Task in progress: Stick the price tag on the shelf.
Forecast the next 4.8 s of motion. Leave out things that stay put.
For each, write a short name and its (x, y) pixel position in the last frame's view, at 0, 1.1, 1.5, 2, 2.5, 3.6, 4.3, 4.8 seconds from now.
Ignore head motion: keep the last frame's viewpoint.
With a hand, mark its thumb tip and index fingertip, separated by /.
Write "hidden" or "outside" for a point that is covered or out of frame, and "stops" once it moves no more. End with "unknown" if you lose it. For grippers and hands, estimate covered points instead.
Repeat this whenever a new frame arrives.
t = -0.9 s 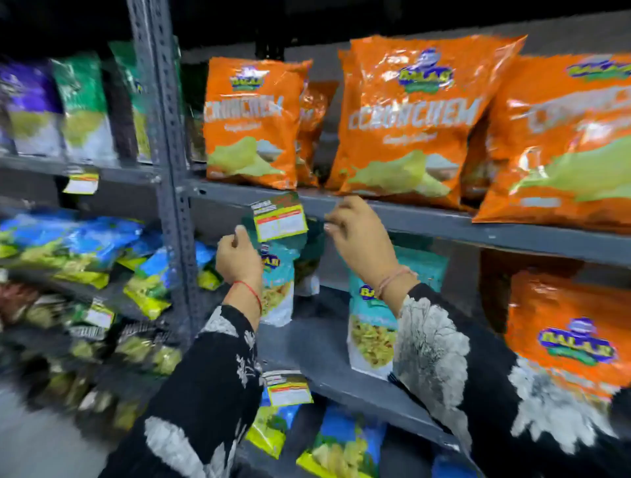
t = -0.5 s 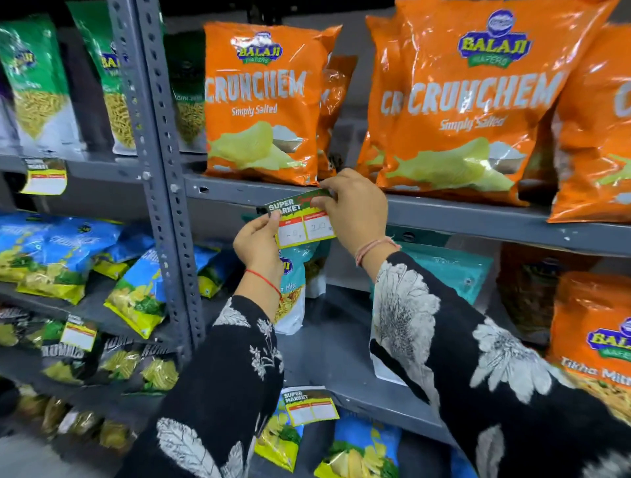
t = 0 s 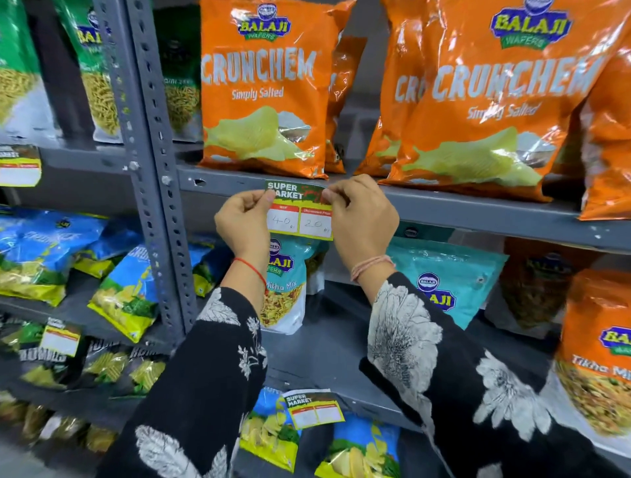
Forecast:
yellow supermarket price tag: (314, 408) (314, 408) hidden hidden hidden (299, 414) (302, 401) (317, 413)
left hand: (271, 191)/(266, 192) outside outside outside outside (280, 408)/(280, 399) (283, 381)/(266, 397) outside
right hand: (330, 187)/(328, 192) outside outside outside outside (328, 415)/(323, 416) (322, 393)/(338, 381) outside

